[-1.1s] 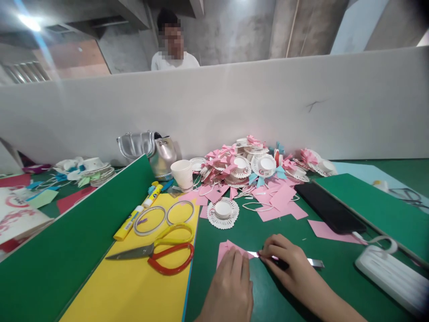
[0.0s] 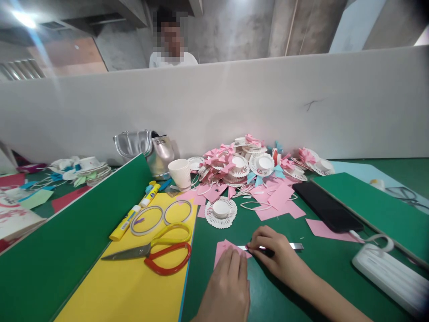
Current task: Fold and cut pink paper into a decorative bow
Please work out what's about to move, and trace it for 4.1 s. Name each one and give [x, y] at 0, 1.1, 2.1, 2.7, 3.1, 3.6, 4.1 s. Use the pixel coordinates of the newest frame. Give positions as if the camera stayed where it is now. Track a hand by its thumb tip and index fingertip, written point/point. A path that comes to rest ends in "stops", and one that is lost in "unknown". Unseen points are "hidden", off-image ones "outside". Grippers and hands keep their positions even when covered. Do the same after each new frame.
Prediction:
folded pink paper bow: [230, 252] [232, 240] [240, 253] [233, 247] [228, 252] [233, 259] [251, 269]
pink and silver craft knife: [269, 248] [293, 251] [293, 251] [282, 242] [277, 241] [275, 255] [284, 261]
left hand: [245, 277]/[246, 256] [228, 247]/[222, 226] [236, 262]/[241, 249] [229, 248]/[233, 249] [228, 243]/[226, 236] [233, 237]/[235, 246] [251, 262]/[243, 242]
right hand: [250, 246]/[249, 256] [241, 234]/[241, 249] [245, 243]/[254, 237] [279, 240]/[278, 244] [272, 241]/[264, 238] [265, 254]/[258, 240] [259, 263]/[250, 261]

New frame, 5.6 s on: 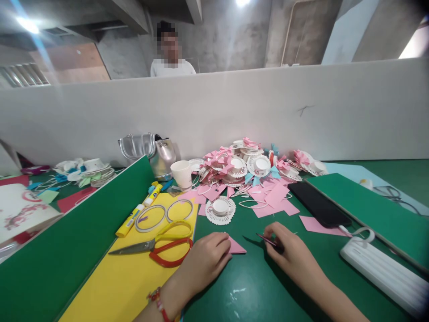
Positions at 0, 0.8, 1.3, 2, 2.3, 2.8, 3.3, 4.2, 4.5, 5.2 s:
folded pink paper bow: [234, 247] [238, 249] [242, 254] [242, 253] [242, 253] [242, 253] [242, 254] [237, 244] [246, 246] [240, 242]
pink and silver craft knife: [277, 245] [271, 253] [274, 256] [272, 252] [272, 251] [272, 250] [272, 249] [283, 247] stops
left hand: [230, 254]/[232, 253] [236, 247]/[239, 253] [238, 261]/[241, 257] [240, 258]/[241, 259] [240, 259]/[241, 256] [238, 258]/[241, 257] [238, 259]/[242, 254] [231, 241]/[235, 249] [241, 244]/[243, 251] [237, 247]/[239, 256]
right hand: [269, 242]/[265, 243] [261, 253]/[257, 257] [260, 253]/[253, 257] [258, 249]/[252, 254] [257, 249]/[253, 255] [258, 248]/[254, 254] [258, 247]/[253, 252] [245, 245]/[245, 237] [248, 247]/[245, 238] [249, 253]/[245, 257]

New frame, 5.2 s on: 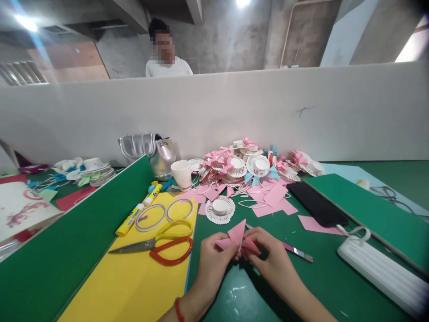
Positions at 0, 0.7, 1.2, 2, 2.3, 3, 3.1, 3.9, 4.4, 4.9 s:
left hand: [237, 246]/[238, 254] [241, 245]/[236, 247] [245, 247]/[235, 233] [242, 244]/[238, 232] [241, 247]/[240, 235] [238, 245]/[240, 237] [239, 245]/[240, 237] [240, 246]/[242, 247] stops
right hand: [248, 251]/[244, 255] [249, 251]/[241, 253] [246, 241]/[248, 250] [247, 238]/[250, 249] [251, 237]/[258, 233] [250, 245]/[245, 242] [249, 245]/[245, 243] [249, 244]/[249, 244] [248, 247]/[250, 247] [247, 243]/[251, 247]

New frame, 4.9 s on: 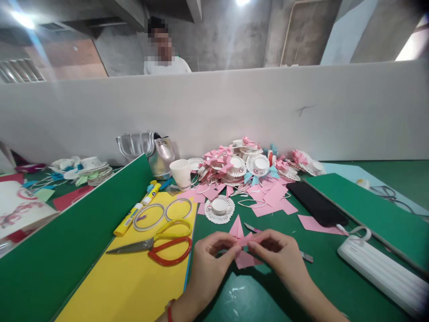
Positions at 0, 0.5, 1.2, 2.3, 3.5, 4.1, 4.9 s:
folded pink paper bow: [243, 243] [241, 244] [229, 237] [247, 252] [244, 250] [246, 238] [249, 244]
left hand: [240, 246]/[239, 246] [238, 245]/[224, 241] [229, 235]/[211, 232] [240, 254]/[231, 247] [237, 246]/[223, 227] [247, 250]/[235, 246] [243, 248]/[247, 248]
right hand: [247, 243]/[251, 247] [247, 241]/[261, 237] [258, 238]/[267, 225] [251, 256]/[252, 235] [254, 244]/[259, 248] [253, 238]/[264, 237] [246, 249]/[244, 248]

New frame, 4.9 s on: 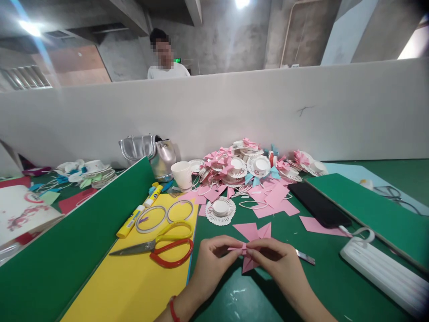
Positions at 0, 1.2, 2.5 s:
left hand: [244, 250]/[247, 250] [242, 248]/[241, 251] [235, 243]/[225, 242]
right hand: [246, 251]/[245, 250] [248, 250]/[248, 252] [248, 248]/[257, 232]

